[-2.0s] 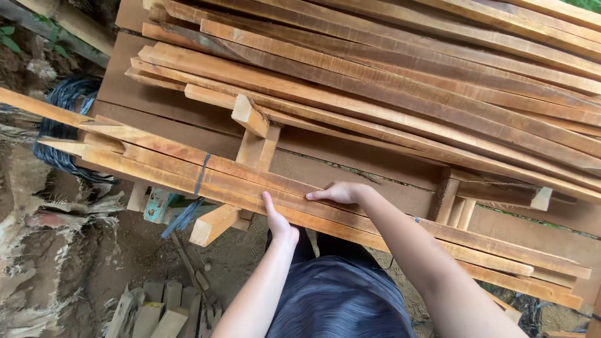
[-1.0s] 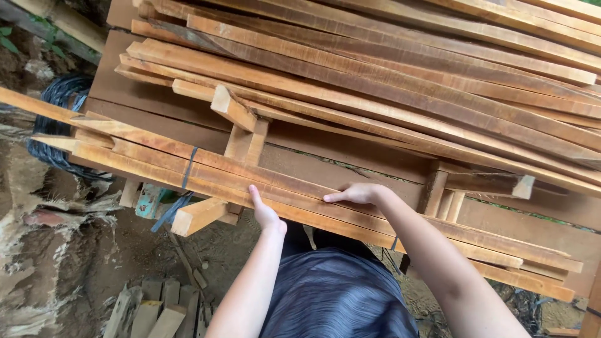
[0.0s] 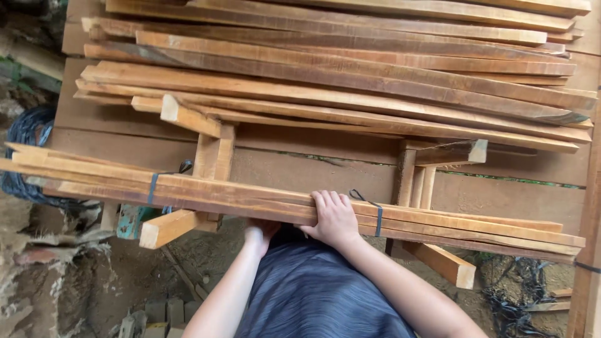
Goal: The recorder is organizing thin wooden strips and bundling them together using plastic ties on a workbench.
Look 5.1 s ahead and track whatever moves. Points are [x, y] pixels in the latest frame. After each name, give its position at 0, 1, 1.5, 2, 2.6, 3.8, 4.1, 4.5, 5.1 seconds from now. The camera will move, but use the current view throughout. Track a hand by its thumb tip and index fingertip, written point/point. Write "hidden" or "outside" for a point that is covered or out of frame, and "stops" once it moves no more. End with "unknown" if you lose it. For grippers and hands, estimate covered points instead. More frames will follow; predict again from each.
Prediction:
tied bundle of wooden strips: [268, 205] [289, 205] [292, 198] [276, 201] [260, 207] [266, 208] [263, 201] [265, 199] [269, 204]
left hand: [255, 215]/[263, 208] [435, 199]/[408, 196] [439, 204]/[394, 198] [370, 180]/[374, 180] [204, 199]/[227, 207] [214, 194]/[242, 202] [211, 195]/[237, 193] [222, 196]/[242, 195] [343, 208]/[341, 204]
right hand: [304, 228]/[312, 194] [440, 192]/[408, 206] [431, 199]/[403, 201] [372, 220]/[369, 221] [241, 199]/[254, 193] [305, 201]/[310, 196] [300, 207]/[309, 190] [295, 226]/[305, 179] [368, 221]/[361, 240]

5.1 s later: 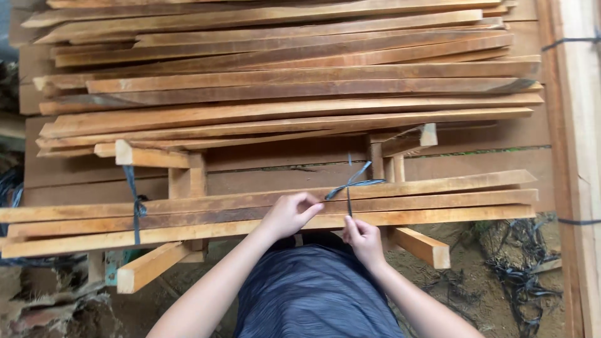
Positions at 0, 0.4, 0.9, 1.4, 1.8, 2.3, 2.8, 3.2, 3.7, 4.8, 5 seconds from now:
tied bundle of wooden strips: [249, 214] [256, 211] [253, 205] [252, 205] [244, 217] [249, 215] [240, 215] [245, 213] [234, 214] [277, 266] [354, 280]
left hand: [319, 209]/[318, 206] [371, 198]/[342, 192] [367, 197]/[341, 194] [368, 194]/[343, 190] [299, 240]/[293, 194] [258, 238]/[258, 195] [271, 236]/[253, 201] [210, 234]/[218, 236] [185, 217]/[202, 213] [192, 269]/[235, 236] [274, 270]/[307, 244]
right hand: [347, 218]/[343, 237] [373, 195]/[361, 215] [373, 196]/[362, 194] [379, 196]/[364, 195] [319, 242]/[324, 234] [283, 241]/[287, 194] [275, 220]/[284, 190] [268, 215]/[284, 201] [261, 210]/[286, 201] [344, 294]/[381, 249] [426, 322]/[457, 288]

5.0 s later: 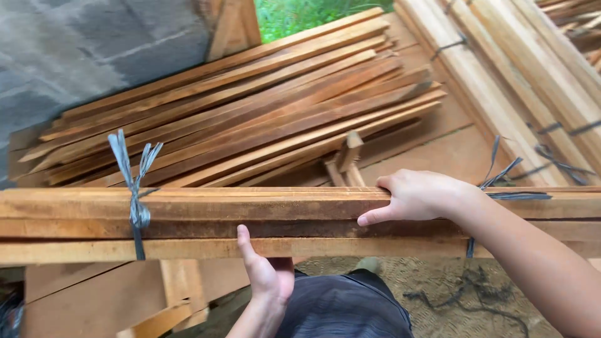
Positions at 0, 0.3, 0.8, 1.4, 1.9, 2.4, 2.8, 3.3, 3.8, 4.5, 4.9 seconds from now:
tied bundle of wooden strips: [305, 222] [462, 203] [522, 143] [534, 101] [504, 86] [503, 83] [503, 82] [509, 82] [511, 84] [498, 88] [510, 77]
left hand: [239, 230]/[268, 216] [411, 188]/[414, 187] [514, 113]/[490, 125] [519, 66]/[500, 82] [484, 39]/[455, 74] [494, 39]/[463, 57] [501, 46]/[468, 55] [503, 48]/[477, 54] [508, 47]/[476, 52] [479, 68]/[451, 58] [521, 65]/[478, 77]
right hand: [364, 225]/[388, 202] [528, 218]/[538, 216] [563, 177]/[555, 190] [563, 137]/[562, 150] [544, 100]/[525, 126] [527, 112]/[521, 118] [511, 126]/[526, 112] [518, 125]/[536, 112] [515, 124]/[533, 113] [514, 120]/[533, 107] [513, 119]/[533, 108]

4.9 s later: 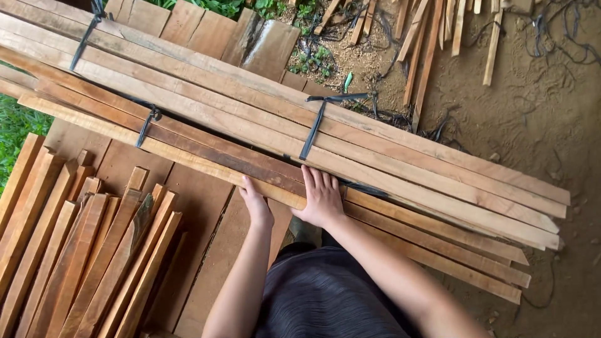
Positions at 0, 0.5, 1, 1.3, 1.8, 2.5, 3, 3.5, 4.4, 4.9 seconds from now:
tied bundle of wooden strips: [254, 171] [257, 162] [256, 155] [254, 154] stops
left hand: [243, 170]/[238, 180] [244, 166]/[244, 164] [249, 153]/[242, 161] [248, 156]/[240, 162] [304, 158]/[273, 137] [325, 134]/[316, 108] [314, 195]/[294, 173] [258, 278]/[229, 273] outside outside
right hand: [293, 210]/[304, 165] [298, 202]/[304, 161] [292, 194]/[298, 155] [292, 195]/[299, 156] [311, 197]/[330, 162] [325, 177]/[353, 129] [330, 192]/[345, 152] [287, 282]/[277, 266] outside outside

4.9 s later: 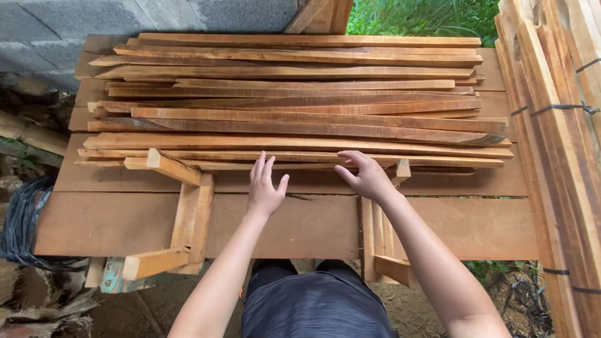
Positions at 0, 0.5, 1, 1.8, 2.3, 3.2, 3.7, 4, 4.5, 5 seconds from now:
thin wooden strip: [286, 157] [286, 157] [286, 157] [292, 140] [277, 166] [286, 202] [281, 236] [281, 242] stops
left hand: [287, 177]/[274, 157] [263, 167]/[255, 147] [257, 170]/[248, 146] [240, 147]/[237, 138] [227, 166]/[212, 164] [254, 207]/[248, 193] [249, 242]/[243, 227] [249, 248]/[243, 234] [250, 247]/[245, 233] [245, 247]/[240, 236]
right hand: [340, 171]/[338, 156] [298, 167]/[300, 156] [313, 167]/[324, 145] [317, 147]/[327, 136] [308, 164]/[330, 169] [309, 206]/[318, 194] [304, 242]/[314, 231] [304, 249]/[315, 239] [303, 250]/[317, 244] [308, 251]/[315, 236]

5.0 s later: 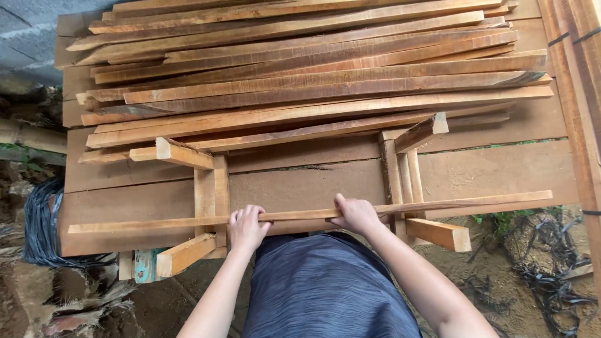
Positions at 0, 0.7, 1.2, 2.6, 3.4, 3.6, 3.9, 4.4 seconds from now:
thin wooden strip: [315, 110] [315, 110] [315, 110] [300, 104] [315, 176] [308, 171] [312, 165] [314, 179]
left hand: [269, 226]/[262, 215] [275, 226]/[269, 214] [282, 226]/[273, 216] [249, 117]/[245, 100] [253, 195]/[253, 178] [255, 189]/[253, 173] [267, 176]/[260, 161] [273, 194]/[268, 177]
right hand: [334, 222]/[339, 207] [325, 222]/[332, 208] [324, 222]/[337, 212] [348, 109]/[348, 92] [351, 182]/[350, 165] [341, 176]/[340, 160] [339, 172]/[340, 156] [337, 178]/[339, 170]

